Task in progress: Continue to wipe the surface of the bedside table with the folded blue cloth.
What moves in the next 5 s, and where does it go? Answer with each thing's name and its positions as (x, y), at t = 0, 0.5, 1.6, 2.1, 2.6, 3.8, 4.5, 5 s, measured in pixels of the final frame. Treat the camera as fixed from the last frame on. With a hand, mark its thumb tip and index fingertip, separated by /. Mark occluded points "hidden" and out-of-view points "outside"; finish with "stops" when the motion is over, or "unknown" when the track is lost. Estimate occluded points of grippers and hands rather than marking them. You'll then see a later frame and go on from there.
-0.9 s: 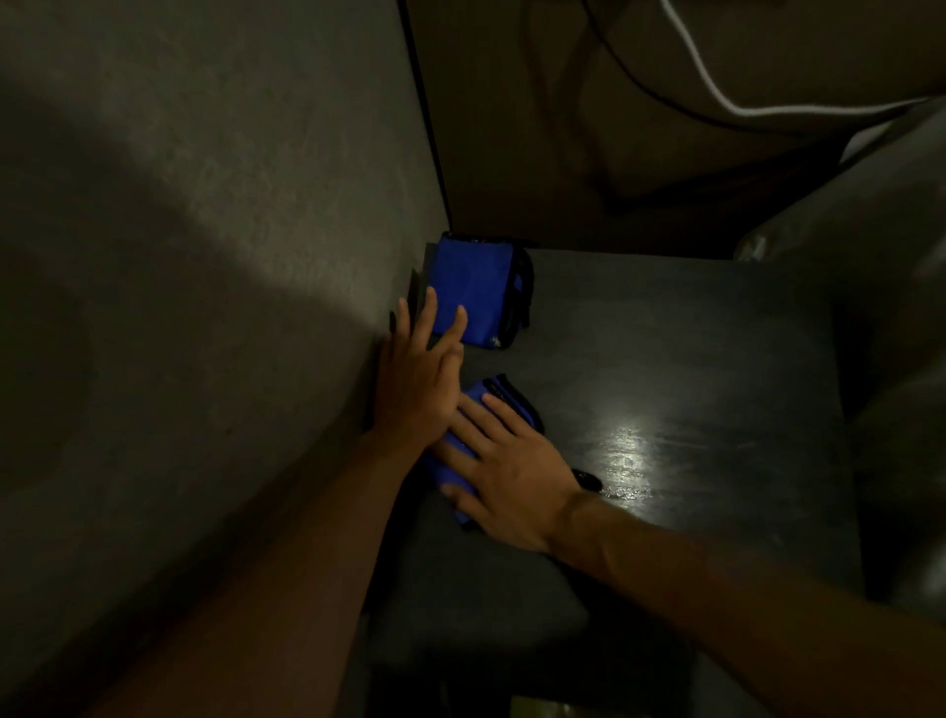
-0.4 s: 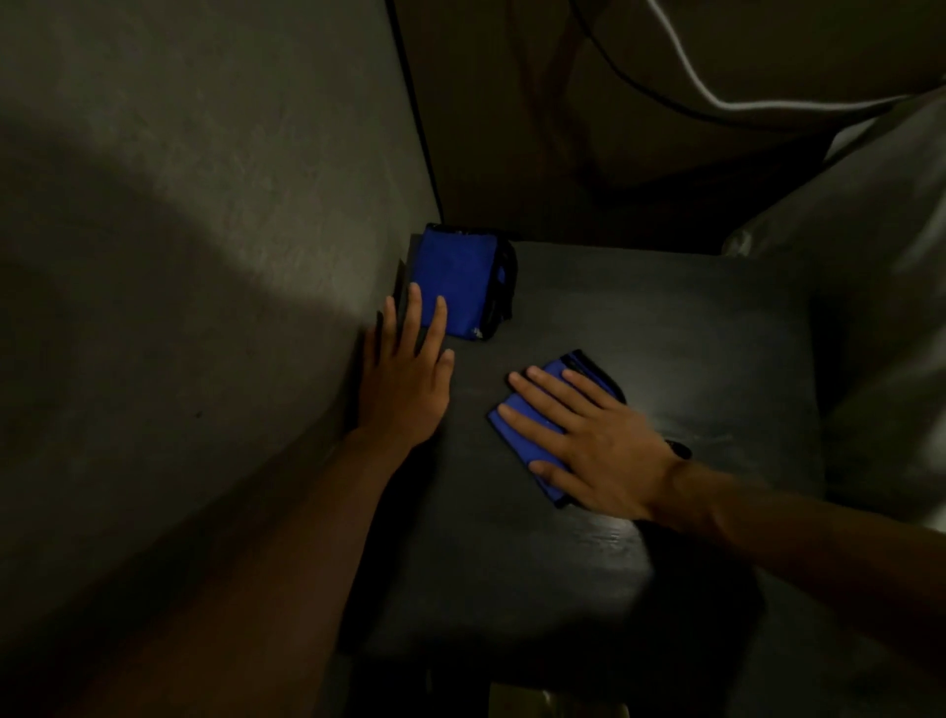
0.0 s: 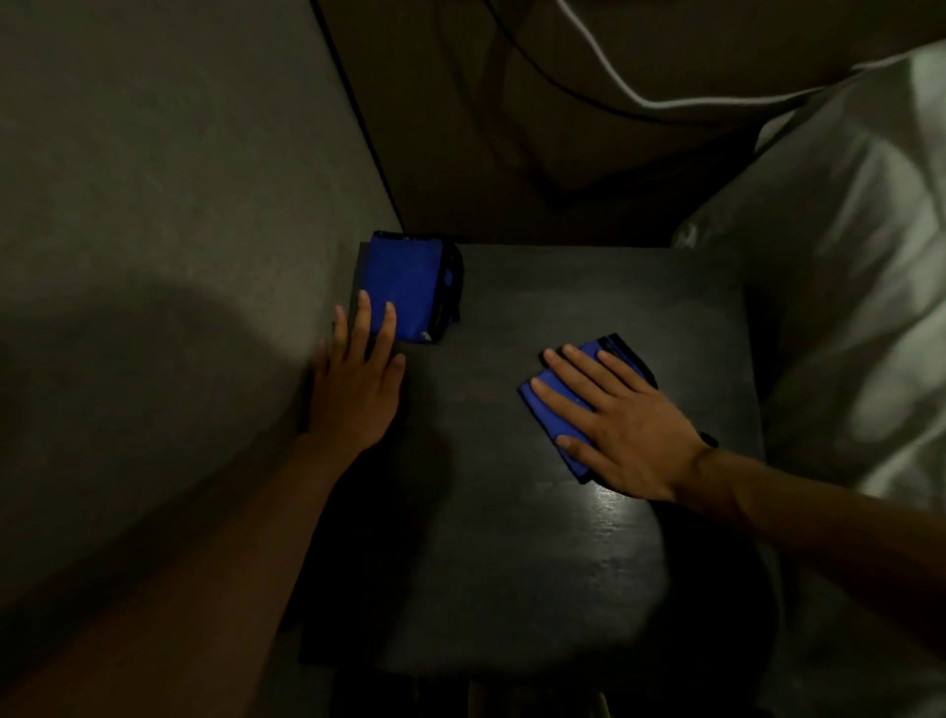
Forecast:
folded blue cloth with black trim: (594, 407) (672, 410) (608, 485) (468, 494) (399, 487) (545, 566) (672, 533) (709, 522)
left hand: (403, 358)/(389, 304) (399, 358)/(388, 305) (371, 365)/(395, 333) unknown
right hand: (557, 435)/(541, 374) (629, 411)/(632, 357) (575, 446)/(640, 434) (432, 461)/(484, 436) (339, 488)/(376, 441) (529, 613)/(483, 555) (642, 574)/(601, 509) (664, 542)/(656, 471)

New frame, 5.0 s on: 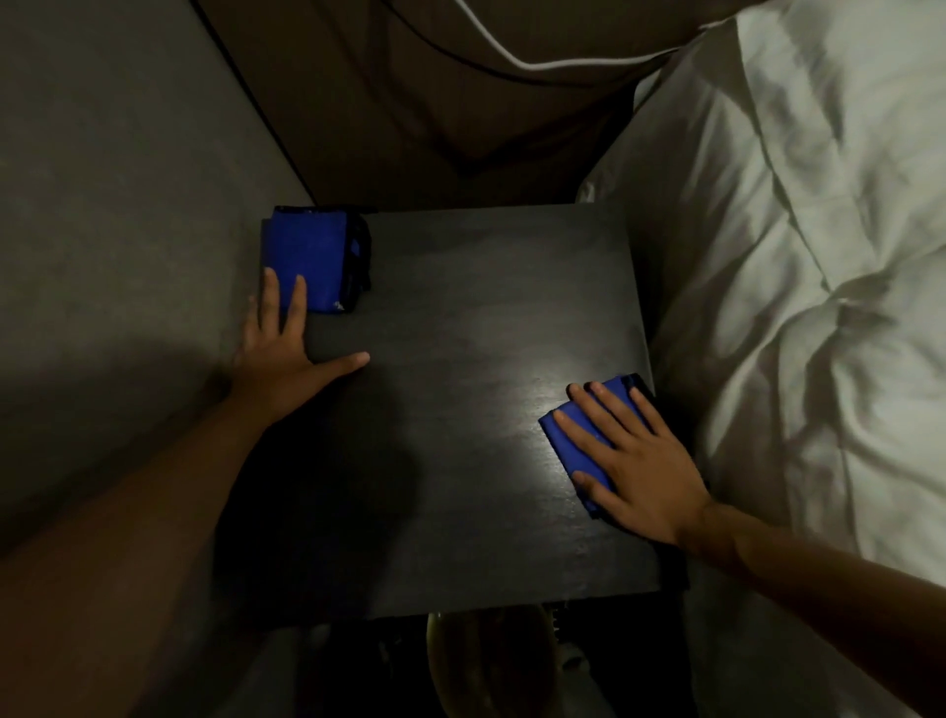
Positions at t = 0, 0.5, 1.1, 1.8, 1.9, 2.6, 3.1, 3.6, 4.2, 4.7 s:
folded blue cloth with black trim: (610, 444) (621, 446) (634, 512) (566, 554) (548, 555) (374, 560) (299, 521) (353, 399) (433, 300) (430, 264)
left hand: (370, 360)/(301, 274) (370, 360)/(302, 274) (368, 359)/(301, 276) (367, 357)/(300, 274) (367, 357)/(301, 275) (366, 358)/(299, 275) (359, 345)/(301, 274) (302, 314)/(299, 279) (324, 310)/(301, 285) (347, 246)/(334, 206)
right hand: (574, 467)/(565, 408) (581, 453)/(590, 398) (601, 497)/(639, 457) (529, 535)/(575, 502) (506, 538)/(550, 500) (319, 593)/(331, 518) (241, 547)/(236, 486) (315, 414)/(311, 366) (401, 300)/(409, 248) (392, 263)/(399, 212)

